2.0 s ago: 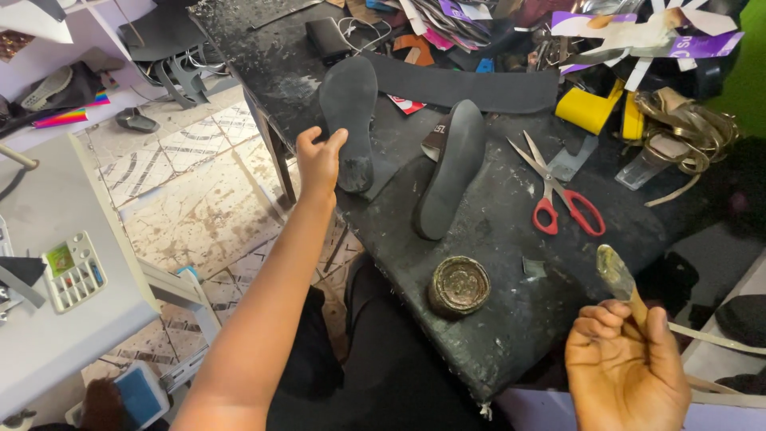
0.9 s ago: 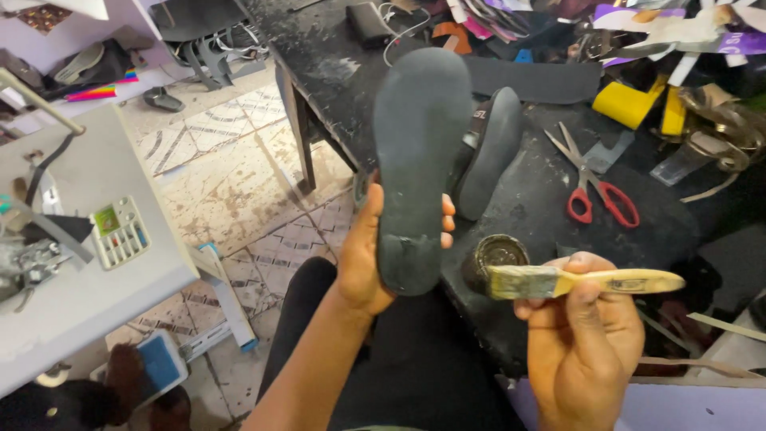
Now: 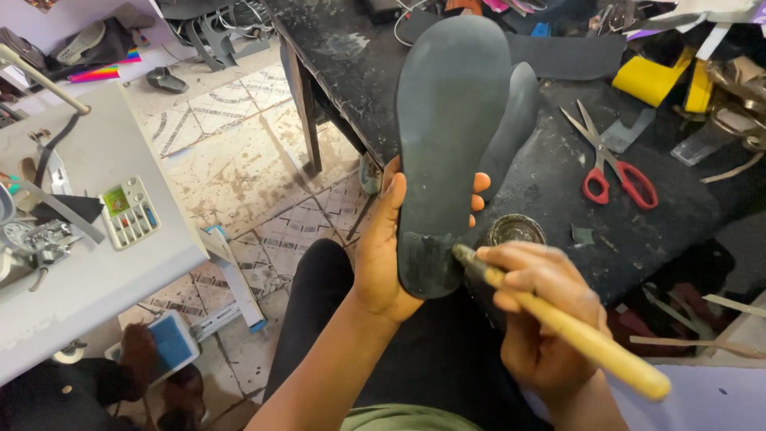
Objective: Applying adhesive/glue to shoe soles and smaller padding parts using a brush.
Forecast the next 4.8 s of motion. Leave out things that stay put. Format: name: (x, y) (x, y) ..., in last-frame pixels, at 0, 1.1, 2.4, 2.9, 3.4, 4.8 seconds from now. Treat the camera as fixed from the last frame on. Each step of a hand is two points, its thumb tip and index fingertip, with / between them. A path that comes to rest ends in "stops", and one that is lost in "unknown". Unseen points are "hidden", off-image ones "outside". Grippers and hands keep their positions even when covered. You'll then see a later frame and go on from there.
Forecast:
black-soled sandal: (445, 156) (425, 161) (426, 166) (425, 164) (422, 172) (407, 168)
wooden-handled glue brush: (553, 318) (575, 271) (558, 293) (563, 292) (532, 322) (551, 332)
left hand: (393, 173)/(435, 148) (395, 194)/(417, 163) (400, 208)/(414, 174) (400, 209)/(416, 174) (401, 212)/(415, 178) (381, 196)/(409, 167)
right hand: (487, 295)/(513, 277) (493, 257)/(511, 250) (485, 258)/(503, 251) (479, 268)/(500, 261) (465, 276)/(488, 268) (481, 294)/(505, 282)

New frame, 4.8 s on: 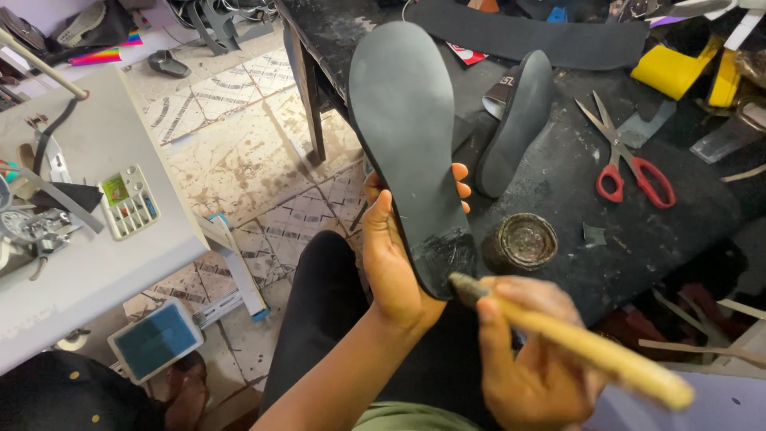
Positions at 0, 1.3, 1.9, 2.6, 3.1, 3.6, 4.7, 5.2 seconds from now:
black-soled sandal: (412, 160) (401, 163) (405, 162) (431, 159) (428, 152) (418, 150) (441, 162) (430, 163)
wooden-handled glue brush: (563, 336) (559, 341) (566, 360) (562, 347) (554, 334) (549, 345) (538, 325) (542, 255)
left hand: (384, 189)/(414, 159) (373, 189)/(414, 158) (374, 188)/(413, 157) (392, 184)/(431, 152) (384, 180)/(420, 149) (376, 175)/(414, 144) (396, 179)/(448, 157) (388, 179)/(448, 157)
right hand: (488, 294)/(515, 283) (484, 299)/(507, 287) (489, 306)/(513, 292) (493, 304)/(511, 289) (485, 292)/(502, 274) (478, 300)/(494, 286) (461, 288)/(477, 272) (550, 249)/(532, 244)

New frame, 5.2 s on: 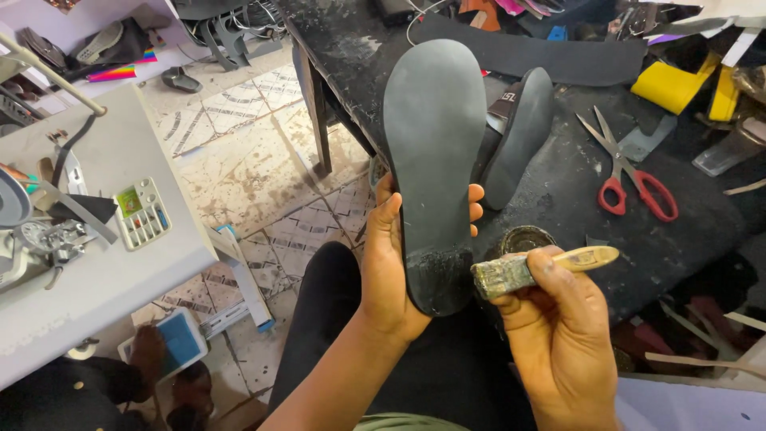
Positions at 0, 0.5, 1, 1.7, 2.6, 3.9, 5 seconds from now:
black-soled sandal: (434, 176) (436, 173) (433, 171) (421, 170) (432, 174) (408, 161) (398, 166)
wooden-handled glue brush: (545, 267) (540, 266) (516, 259) (514, 339) (474, 345) (607, 319) (501, 319)
left hand: (393, 191)/(451, 171) (392, 190)/(449, 169) (391, 189)/(437, 164) (380, 187)/(436, 168) (387, 190)/(443, 174) (368, 174)/(423, 156) (373, 195)/(402, 171)
right hand: (552, 262)/(534, 256) (545, 261)/(525, 254) (535, 250)/(526, 246) (472, 303)/(484, 278) (433, 333)/(449, 306) (580, 312)/(587, 299) (455, 280)/(474, 270)

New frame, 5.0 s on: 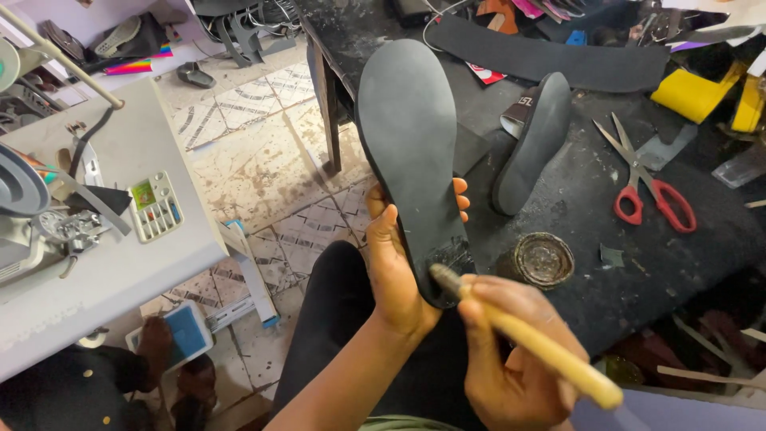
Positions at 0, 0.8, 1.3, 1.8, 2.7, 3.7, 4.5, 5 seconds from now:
black-soled sandal: (415, 172) (427, 182) (404, 155) (413, 93) (405, 85) (424, 75) (425, 72) (457, 68)
wooden-handled glue brush: (519, 332) (530, 353) (654, 345) (733, 340) (728, 328) (744, 343) outside outside
left hand: (390, 201)/(419, 177) (397, 205)/(421, 179) (374, 159)/(418, 146) (389, 91)/(419, 94) (379, 94)/(386, 108) (403, 85)/(405, 108) (401, 101)/(405, 116) (539, 225)/(537, 172)
right hand: (472, 291)/(493, 281) (463, 319)/(479, 297) unknown

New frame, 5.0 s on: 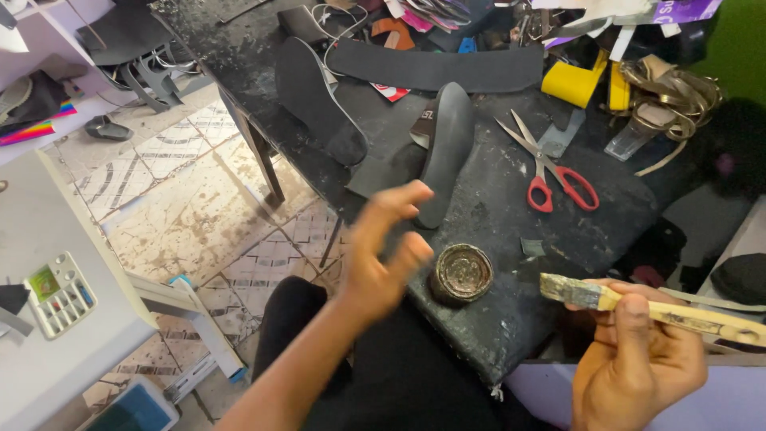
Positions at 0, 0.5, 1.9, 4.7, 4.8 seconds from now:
wooden-handled glue brush: (649, 310) (623, 306) (537, 274) hidden hidden
round glue-crusted tin lid: (463, 269) (466, 274) (465, 253) (445, 292) (445, 292)
left hand: (422, 238)/(414, 187) (478, 289)/(475, 240) (465, 235)/(475, 241) (270, 143)/(285, 146) (266, 123)/(287, 136)
right hand: (631, 297)/(617, 293) (588, 292)/(603, 290) (521, 274)/(534, 260) unknown

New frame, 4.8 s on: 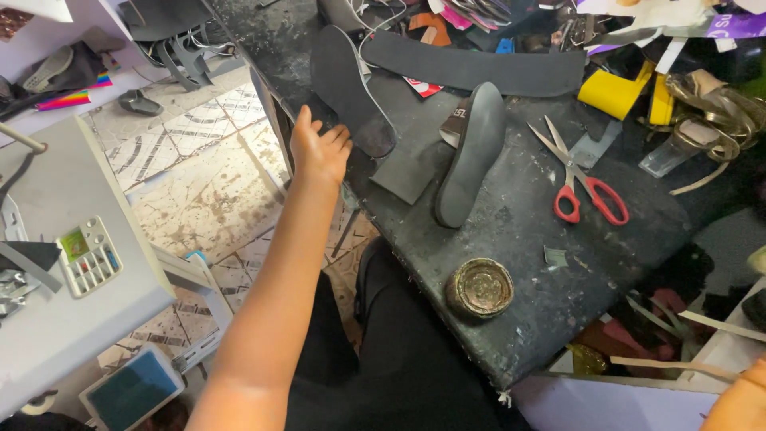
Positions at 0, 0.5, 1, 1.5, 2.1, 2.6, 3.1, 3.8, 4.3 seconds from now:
black-soled sandal: (352, 91) (344, 75) (342, 148) (372, 224) (360, 227) (376, 224) (364, 222) (332, 221) (330, 223)
wooden-handled glue brush: hidden (743, 302) (676, 301) (498, 388) (466, 412) (470, 401) (474, 398) (526, 367) (506, 369)
left hand: (302, 107)/(318, 121) (340, 74)/(348, 79) (327, 165)/(361, 137) (318, 204)/(408, 203) (313, 208)/(401, 207) (327, 214)/(406, 205) (315, 209)/(398, 200) (286, 204)/(363, 190) (283, 206)/(359, 190)
right hand: outside (752, 340)/(741, 333) (733, 301)/(700, 310) (429, 361)/(446, 331) (398, 373)/(404, 355) (408, 367)/(409, 353) (407, 381)/(410, 361) (445, 369)/(461, 340) (422, 369)/(424, 359)

